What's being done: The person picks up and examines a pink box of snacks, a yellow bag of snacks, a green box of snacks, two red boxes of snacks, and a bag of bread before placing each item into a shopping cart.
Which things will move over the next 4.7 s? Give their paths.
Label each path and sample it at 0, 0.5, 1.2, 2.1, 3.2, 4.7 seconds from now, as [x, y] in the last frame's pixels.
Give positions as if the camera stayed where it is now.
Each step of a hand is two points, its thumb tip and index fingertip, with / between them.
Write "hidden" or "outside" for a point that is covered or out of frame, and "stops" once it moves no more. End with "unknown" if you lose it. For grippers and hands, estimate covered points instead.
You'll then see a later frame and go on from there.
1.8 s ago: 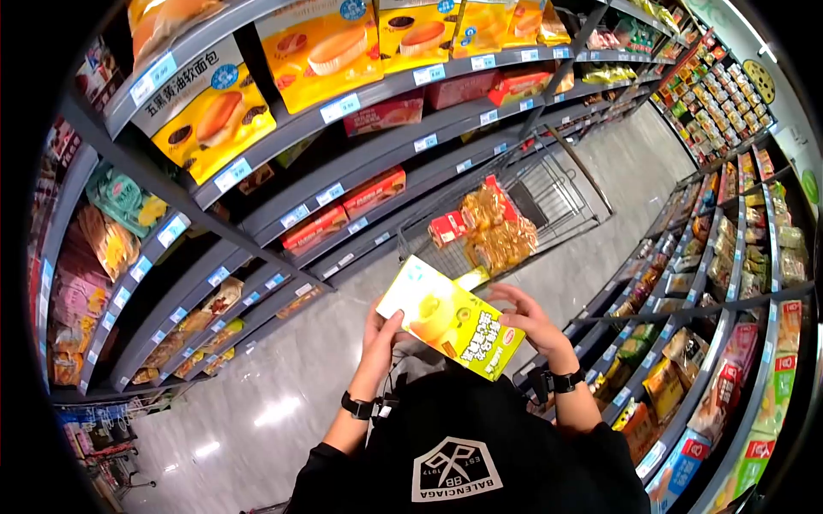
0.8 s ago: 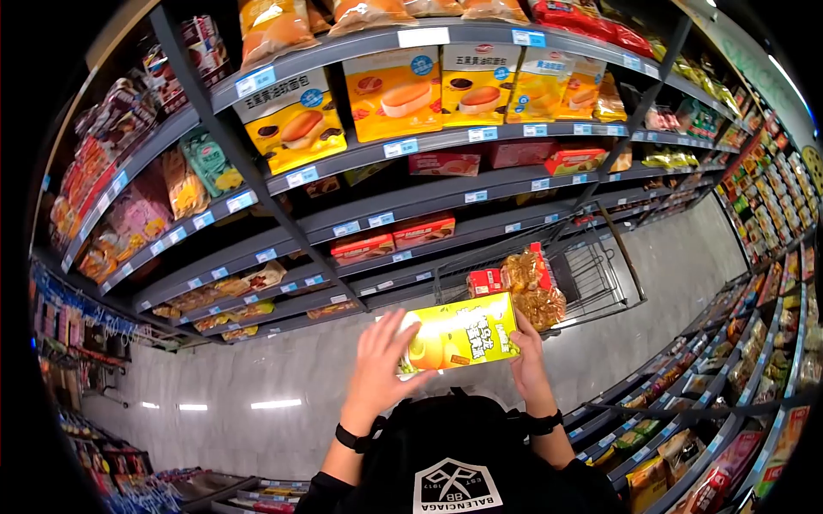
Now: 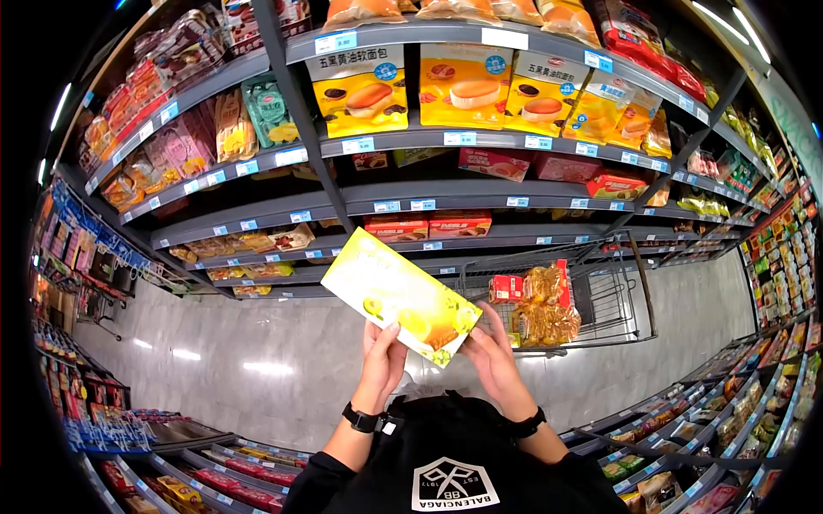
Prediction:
green snack box: [401, 296] [440, 304] [399, 313] [410, 266] [422, 205] [424, 166]
left hand: [397, 323]/[389, 298] [361, 321]/[359, 294] [329, 326]/[306, 293] [325, 291]/[343, 232] [394, 179]/[399, 179] [386, 201]/[389, 193]
right hand: [474, 329]/[481, 301] [499, 310]/[495, 289] [424, 328]/[436, 275] [401, 265]/[382, 265] [467, 184]/[476, 185] [439, 396]/[456, 403]

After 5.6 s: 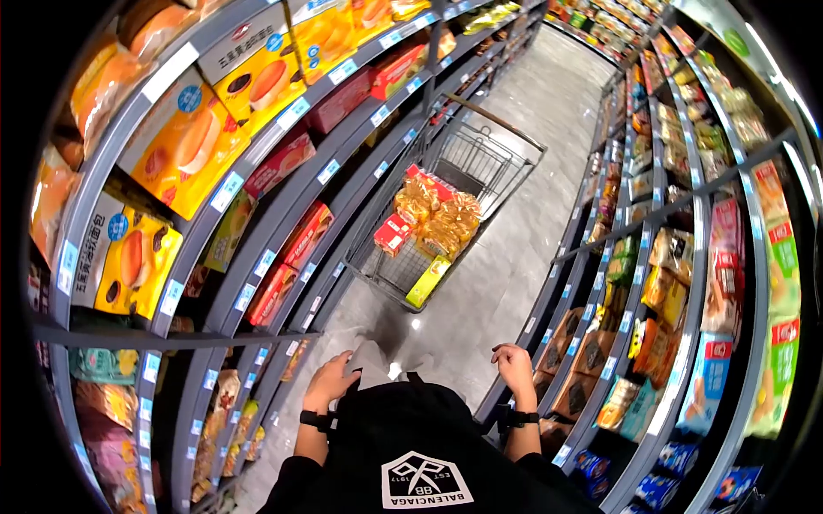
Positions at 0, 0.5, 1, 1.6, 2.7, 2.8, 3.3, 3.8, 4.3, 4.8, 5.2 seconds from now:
green snack box: [428, 281] [428, 281] [428, 281] [430, 292] [424, 355] [444, 406] [417, 441] [419, 423] [428, 410] [439, 395] [447, 422]
left hand: [358, 371]/[350, 349] [367, 312]/[362, 293] [353, 311]/[343, 304] [433, 364]/[414, 366] [438, 428]/[415, 425] [424, 441]/[397, 436] [403, 481]/[392, 465] [422, 492]/[389, 480] [442, 467]/[415, 479] [410, 472]/[390, 477] [465, 448]/[416, 451]
right hand: [501, 354]/[494, 356] [489, 284]/[491, 284] [435, 262]/[436, 259] [425, 279]/[423, 280] [447, 347]/[428, 328] [465, 390]/[436, 374] [459, 397]/[416, 375] [437, 367]/[416, 360] [457, 350]/[429, 330] [472, 352]/[449, 330] [466, 435]/[428, 410]

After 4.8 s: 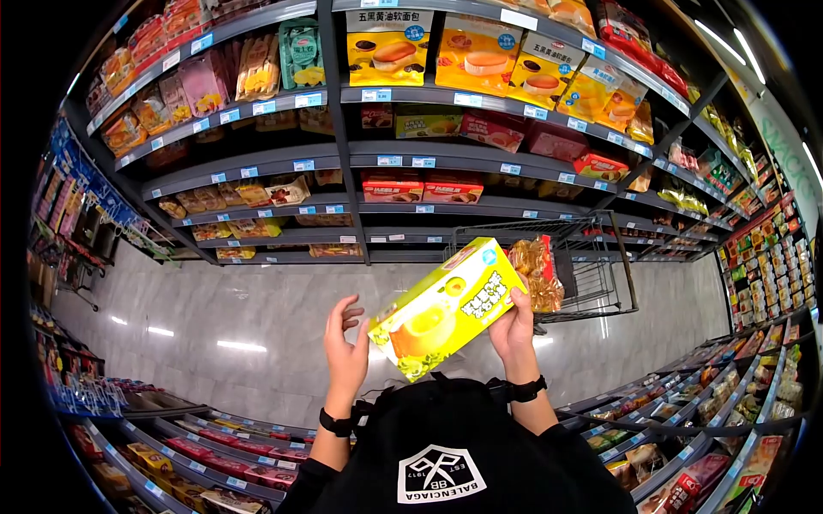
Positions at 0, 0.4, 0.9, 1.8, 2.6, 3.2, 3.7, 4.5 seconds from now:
green snack box: [449, 308] [436, 321] [430, 298] [474, 217] [430, 136] stops
left hand: [366, 320]/[356, 299] [426, 346]/[404, 300] [391, 306]/[382, 297] [459, 223]/[429, 206] [415, 146]/[398, 128] [408, 142]/[394, 133] [414, 239]/[411, 228] [367, 344]/[360, 342]
right hand: [512, 288]/[510, 269] [440, 337]/[446, 289] [478, 284]/[491, 259] [509, 212]/[506, 202] [545, 213]/[546, 210] [555, 250]/[559, 251] [544, 265]/[547, 268] [491, 254]/[509, 252]

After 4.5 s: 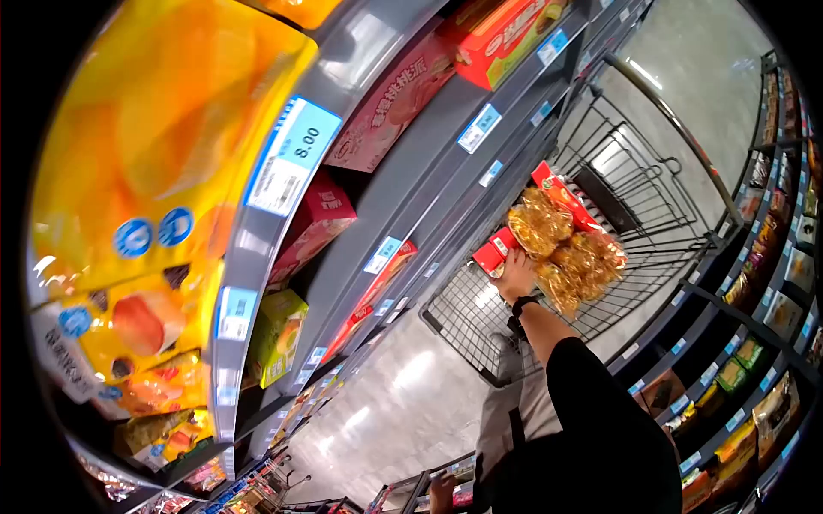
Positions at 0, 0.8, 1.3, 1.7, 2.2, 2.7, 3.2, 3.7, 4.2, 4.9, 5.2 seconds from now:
red Chocopai box: [498, 252] [468, 357] [390, 472] [371, 508] outside outside outside outside outside outside outside
red chocolate pie box: hidden hidden [348, 486] outside outside outside outside outside outside outside outside
left hand: [456, 476]/[452, 472] [433, 466]/[421, 452] [354, 493]/[350, 471] outside/[320, 506] outside outside outside outside outside outside outside
right hand: [492, 274]/[511, 245] [457, 379]/[473, 339] [364, 506]/[366, 482] outside outside outside outside outside outside outside outside

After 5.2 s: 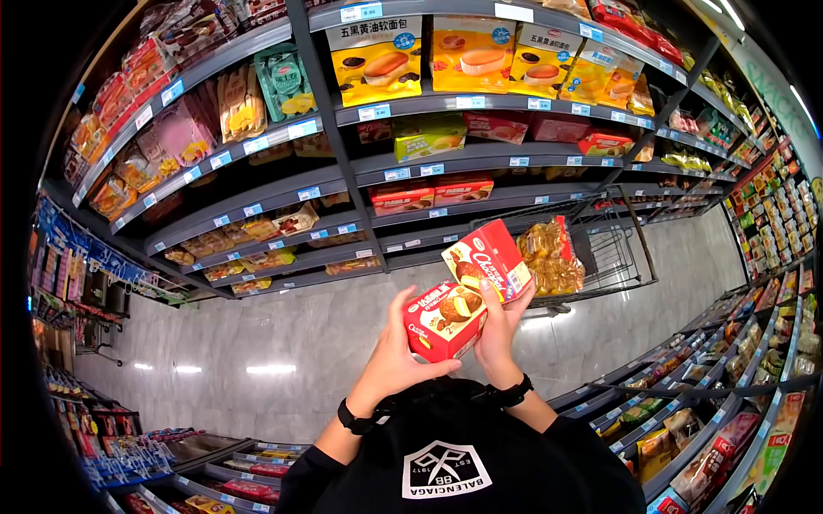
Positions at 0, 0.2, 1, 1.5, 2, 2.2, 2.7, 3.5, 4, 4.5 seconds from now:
red Chocopai box: [487, 262] [493, 254] [432, 257] [393, 256] [411, 225] [419, 220] [437, 186] [394, 174] [387, 159] [378, 157]
red chocolate pie box: [445, 321] [432, 307] [349, 276] [321, 270] [339, 239] [351, 225] [387, 201] [366, 175] hidden hidden
left hand: [459, 365]/[420, 287] [434, 348]/[401, 289] [345, 316]/[320, 243] [321, 302]/[301, 242] [340, 267]/[325, 214] [340, 237]/[340, 203] [387, 198]/[363, 185] [386, 179]/[349, 165] [385, 182]/[356, 145] [373, 166]/[361, 141]
right hand: [489, 279]/[518, 265] [500, 271]/[527, 251] [450, 240]/[454, 230] [382, 262]/[408, 233] [428, 219]/[398, 214] [443, 210]/[426, 201] [449, 184]/[459, 167] [404, 175]/[408, 159] [390, 179]/[401, 150] [373, 169]/[390, 141]

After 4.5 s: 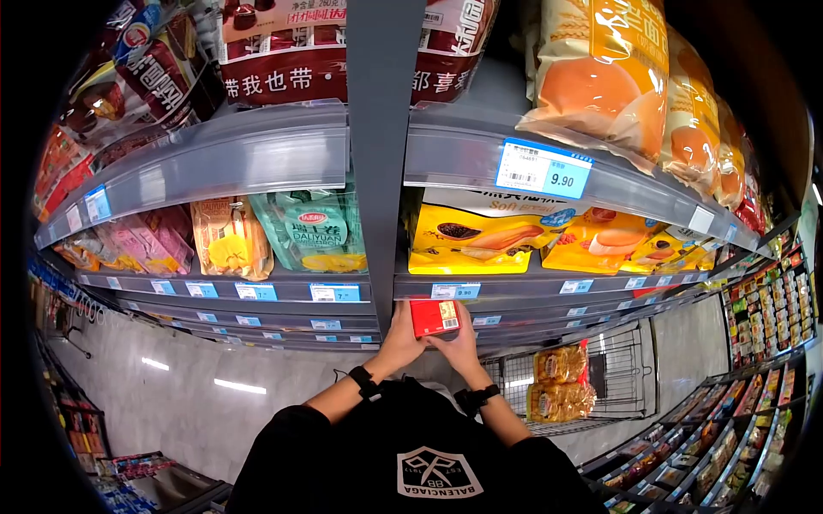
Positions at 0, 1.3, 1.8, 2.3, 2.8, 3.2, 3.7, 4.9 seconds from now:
red Chocopai box: [435, 317] [433, 298] stops
yellow bag of bread: [549, 402] [549, 402] [549, 402] [549, 402] [549, 402] [555, 400] [542, 413] outside
left hand: [427, 330]/[414, 289] [431, 304]/[422, 284] [455, 400]/[459, 371] [497, 404]/[498, 382] [494, 426]/[486, 405] [487, 503]/[467, 492] outside outside
right hand: [426, 335]/[453, 296] [514, 450]/[521, 445] [522, 492]/[518, 491] [547, 468]/[548, 466] [577, 422]/[571, 424] [546, 413]/[553, 399] [554, 447]/[560, 427] outside

